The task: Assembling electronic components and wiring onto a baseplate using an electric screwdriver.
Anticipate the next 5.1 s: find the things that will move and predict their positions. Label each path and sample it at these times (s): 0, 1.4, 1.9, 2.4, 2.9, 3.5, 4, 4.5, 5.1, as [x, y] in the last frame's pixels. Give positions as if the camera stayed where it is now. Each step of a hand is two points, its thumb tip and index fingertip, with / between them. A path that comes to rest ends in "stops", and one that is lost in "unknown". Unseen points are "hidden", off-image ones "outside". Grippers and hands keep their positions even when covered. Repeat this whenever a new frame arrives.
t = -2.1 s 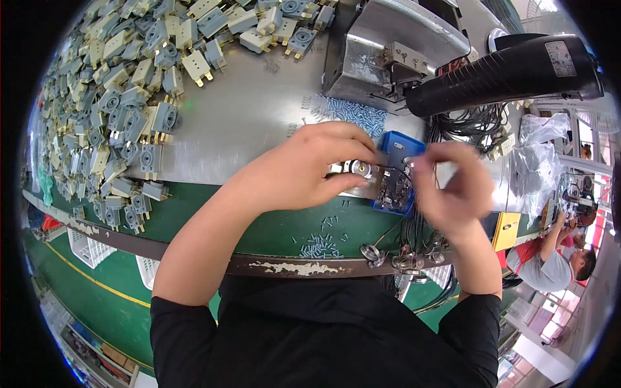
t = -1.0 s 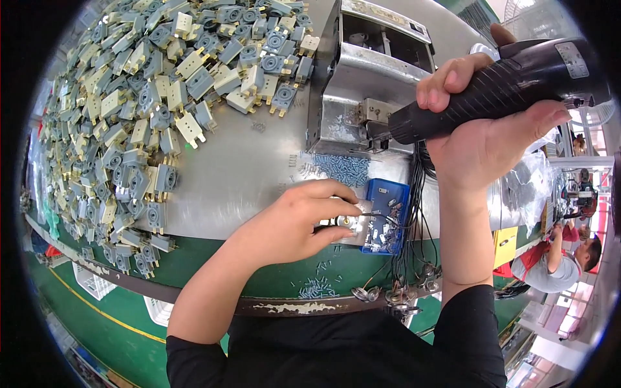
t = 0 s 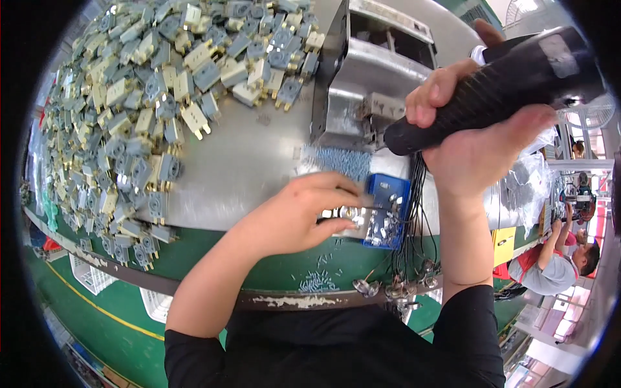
black electric screwdriver: [497, 91] [462, 221] [508, 151] [502, 86] [497, 77] [459, 165] [430, 184] [412, 211] [479, 153]
right hand: [566, 133]/[465, 22] [503, 305]/[446, 168] [580, 245]/[526, 52] [569, 127]/[482, 23] [560, 113]/[470, 22] [574, 221]/[461, 41] [536, 255]/[427, 67] [502, 298]/[422, 136] [576, 200]/[482, 47]

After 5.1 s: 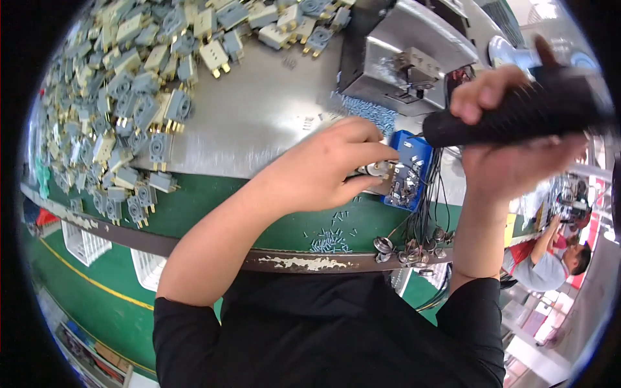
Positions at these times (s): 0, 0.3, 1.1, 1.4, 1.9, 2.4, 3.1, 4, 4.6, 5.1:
black electric screwdriver: [519, 112] [532, 103] [536, 86] stops
thermostat block with metal disc and black wire: [374, 169] [374, 190] [376, 174] [433, 180] [536, 125] [536, 125] [536, 125] hidden hidden hidden
metal sensor disc with black wire: hidden hidden hidden hidden hidden hidden [508, 166] [365, 168] [391, 178] [390, 198]
left hand: [375, 184]/[385, 158] [375, 201]/[385, 184] [377, 187]/[373, 161] [394, 220]/[394, 181] [379, 232]/[378, 208] [382, 238]/[377, 213] [379, 223]/[373, 196] [370, 137]/[369, 162] [399, 183]/[399, 170] [389, 219]/[387, 193]
right hand: [595, 167]/[519, 28] [556, 131]/[503, 42] [388, 191]/[399, 167] [423, 181]/[448, 164] [526, 119]/[533, 130] [427, 163]/[431, 171] [534, 161]/[511, 145] [402, 175]/[399, 164] [413, 180]/[415, 167] [410, 201]/[420, 192]

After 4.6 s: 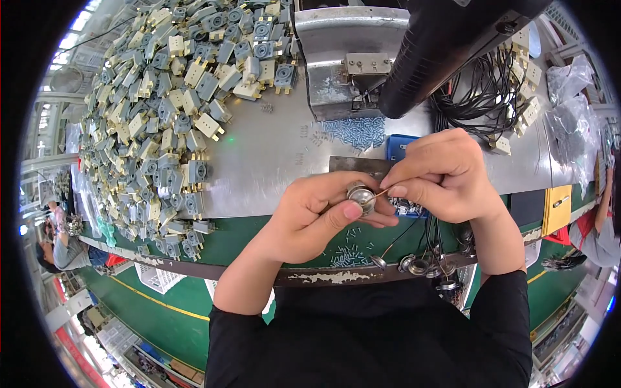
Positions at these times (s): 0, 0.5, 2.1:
metal sensor disc with black wire: [362, 199] [364, 219] [356, 177]
left hand: [360, 206]/[380, 185] [360, 241]/[370, 211] [356, 175]/[361, 164]
right hand: [389, 194]/[387, 181] [384, 218]/[395, 207] [397, 174]/[376, 167]

